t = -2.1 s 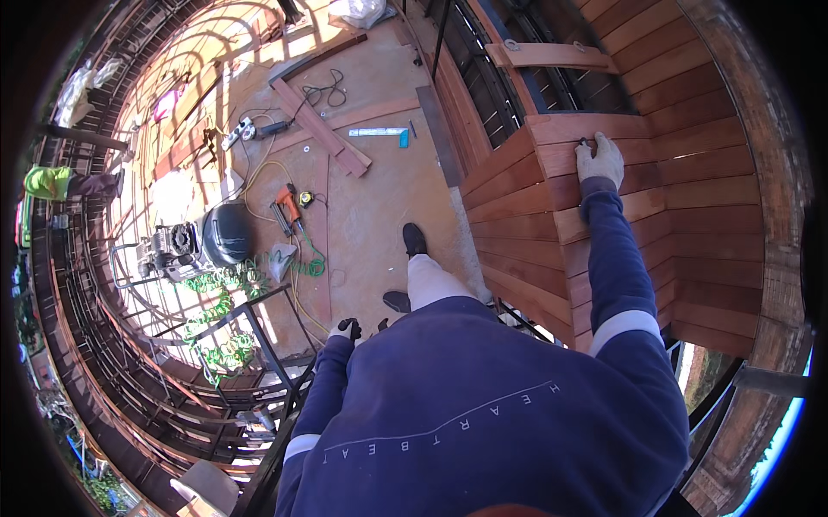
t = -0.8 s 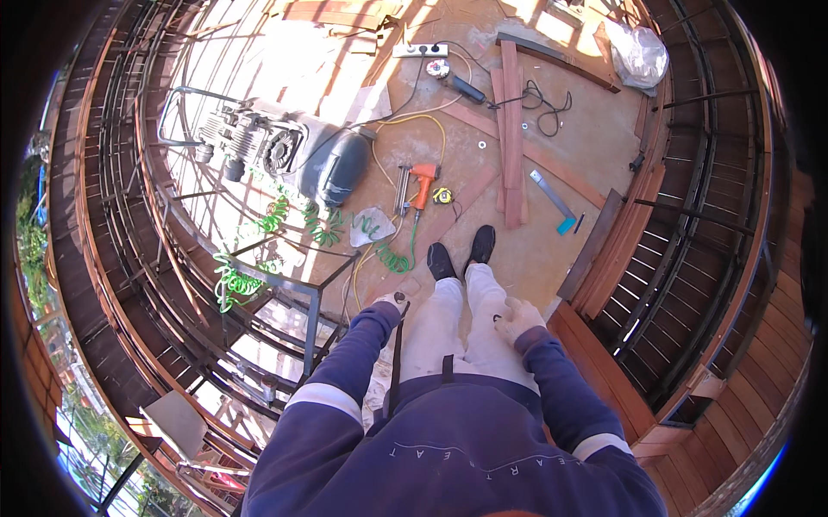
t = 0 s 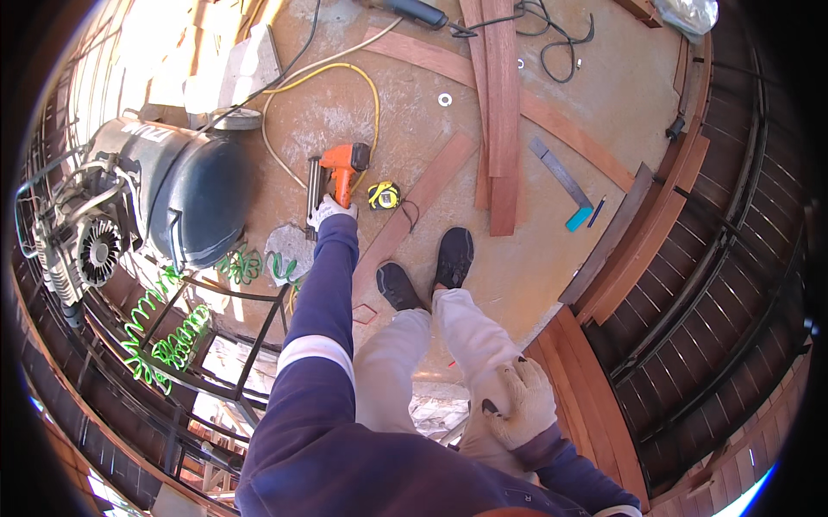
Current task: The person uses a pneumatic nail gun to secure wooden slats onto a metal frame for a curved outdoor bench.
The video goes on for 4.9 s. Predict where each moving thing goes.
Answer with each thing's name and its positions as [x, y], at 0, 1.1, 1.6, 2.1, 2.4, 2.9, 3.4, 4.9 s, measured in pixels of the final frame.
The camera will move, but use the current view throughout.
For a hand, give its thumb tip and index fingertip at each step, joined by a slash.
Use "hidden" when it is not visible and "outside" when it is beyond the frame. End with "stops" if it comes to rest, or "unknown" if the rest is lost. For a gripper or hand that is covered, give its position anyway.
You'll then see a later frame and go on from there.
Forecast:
orange pneumatic nail gun: [336, 174] outside outside outside outside outside hidden outside
green coiled air hose: [278, 269] hidden [477, 494] [495, 465] [513, 488] outside outside outside
left hand: [352, 207]/[328, 197] outside [471, 487]/[490, 464] [492, 470]/[495, 455] [513, 495]/[520, 480] [622, 513]/[646, 504] [624, 492]/[644, 481] unknown
right hand: [492, 407]/[507, 368] outside outside outside outside outside outside outside

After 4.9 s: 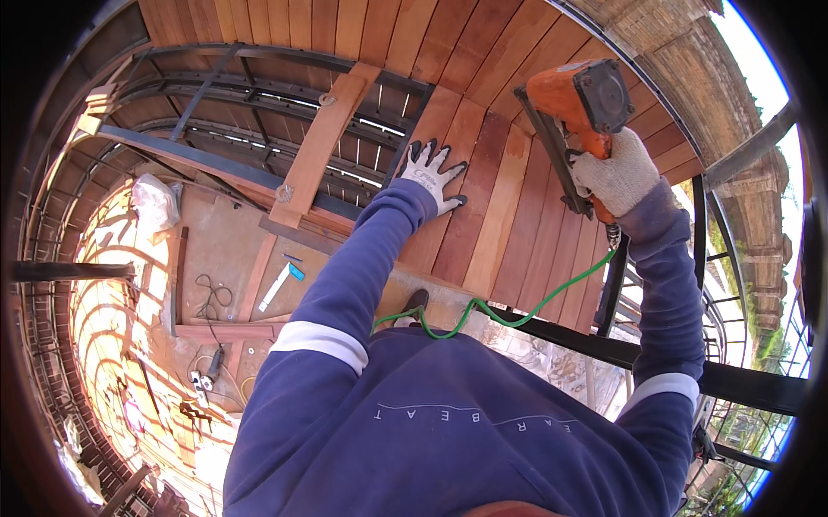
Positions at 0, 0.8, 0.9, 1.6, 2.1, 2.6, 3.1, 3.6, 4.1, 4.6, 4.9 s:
orange pneumatic nail gun: [578, 116] [469, 85] [468, 85] [475, 83] [481, 83] [483, 84] [480, 80] [496, 98] [499, 96] [504, 99] [526, 107]
green coiled air hose: [511, 322] [491, 259] [491, 257] [499, 246] [504, 245] [502, 242] [499, 243] [501, 250] [504, 249] [501, 253] [503, 260]
right hand: [574, 164]/[574, 151] [478, 112]/[479, 105] [477, 111]/[479, 103] [483, 106]/[480, 98] [488, 106]/[485, 101] [490, 106]/[490, 102] [491, 107]/[492, 103] [509, 122]/[510, 119] [511, 119]/[511, 117] [512, 122]/[514, 118] [533, 135]/[536, 135]

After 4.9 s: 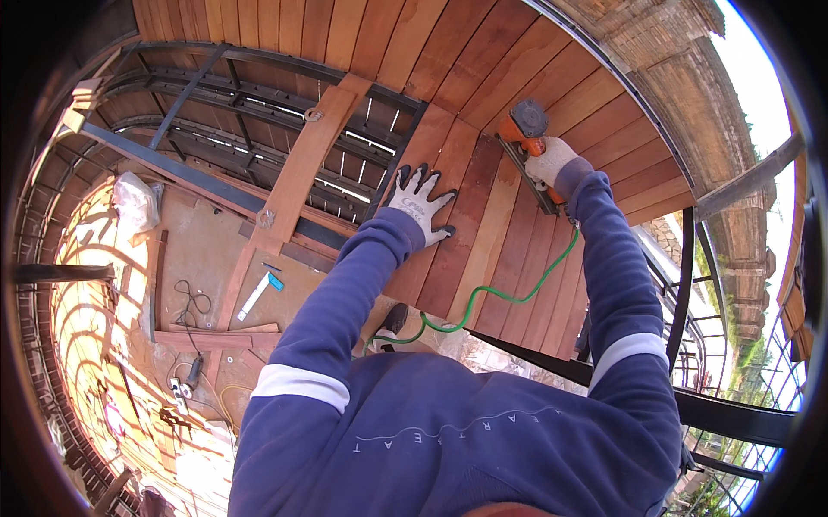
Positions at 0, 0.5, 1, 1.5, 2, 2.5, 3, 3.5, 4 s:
orange pneumatic nail gun: [525, 133] [522, 135] [519, 137] [521, 141] [512, 139] [522, 145] [522, 146] [551, 162] [544, 162]
green coiled air hose: [489, 290] [492, 290] [495, 290] [503, 287] [498, 286] [508, 285] [507, 286] [504, 303] [510, 304]
left hand: [450, 229]/[450, 190] [473, 248]/[477, 219] unknown
right hand: [530, 164]/[533, 163] [531, 166]/[532, 164] [531, 166]/[530, 163] [531, 167]/[532, 164] [528, 167]/[526, 160] [534, 167]/[531, 161] [532, 168]/[531, 163] [552, 195]/[554, 187] [550, 191]/[548, 183]

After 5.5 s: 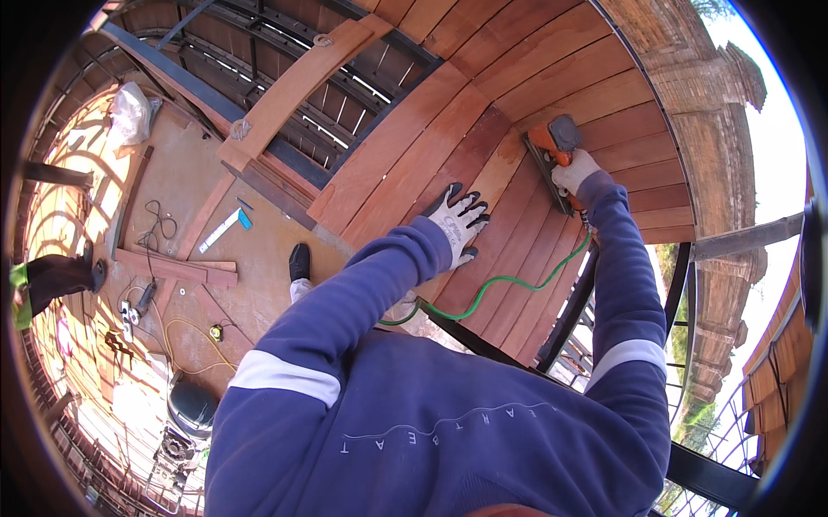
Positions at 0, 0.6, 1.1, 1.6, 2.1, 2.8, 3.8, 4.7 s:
orange pneumatic nail gun: [554, 145] [572, 173] [566, 163] [565, 164] [568, 169] [584, 187] stops
green coiled air hose: [502, 278] [498, 293] [501, 291] [501, 291] [507, 291] [506, 301] [507, 303] [512, 304]
left hand: [474, 252]/[484, 218] [480, 270]/[493, 236] stops
right hand: [555, 171]/[557, 165] [569, 201]/[571, 198] [566, 192]/[567, 184] [565, 191]/[566, 183] [569, 194]/[568, 187] [580, 216]/[581, 212] [577, 212]/[579, 206] [579, 213]/[578, 205]

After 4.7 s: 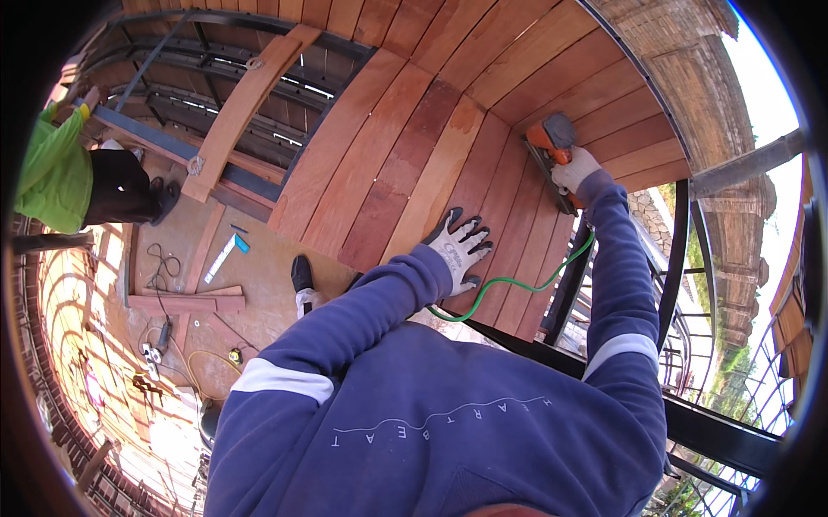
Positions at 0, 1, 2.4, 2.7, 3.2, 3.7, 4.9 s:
orange pneumatic nail gun: [551, 145] [554, 153] [537, 129] [538, 132] [585, 174] [608, 227] [565, 154]
green coiled air hose: [503, 279] [506, 284] [507, 273] [508, 274] [494, 299] [490, 347] [534, 281]
right hand: [556, 171]/[554, 163] [559, 177]/[559, 173] [543, 155]/[542, 148] [544, 157]/[545, 152] [579, 202]/[581, 200] [601, 259]/[603, 251] [572, 180]/[569, 169]

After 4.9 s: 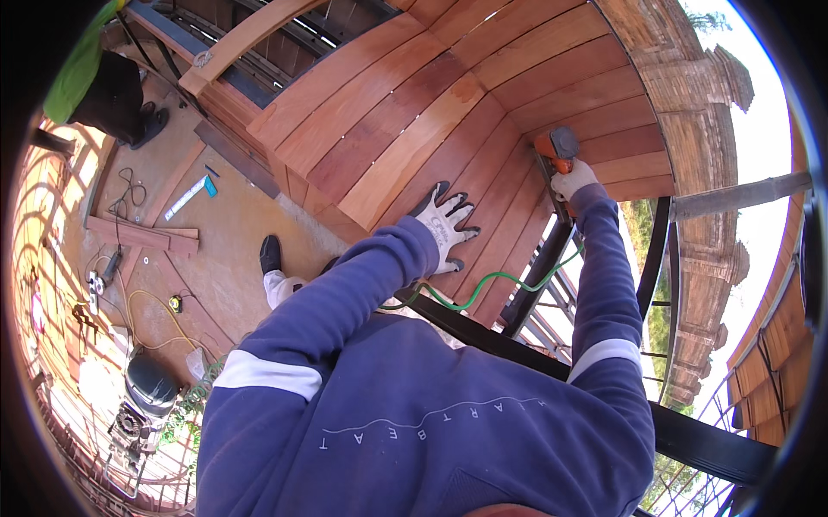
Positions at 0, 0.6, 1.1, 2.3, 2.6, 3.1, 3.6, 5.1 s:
orange pneumatic nail gun: [555, 154] [560, 156] [560, 158] [574, 169] [573, 175] [569, 178] [571, 178] [572, 171]
green coiled air hose: [501, 274] [508, 273] [508, 272] [506, 277] [506, 280] [508, 285] stops
right hand: [557, 178]/[556, 169] [561, 178]/[562, 173] [561, 181]/[563, 178] [571, 193]/[572, 188] [571, 199]/[572, 195] [571, 199]/[575, 196] stops

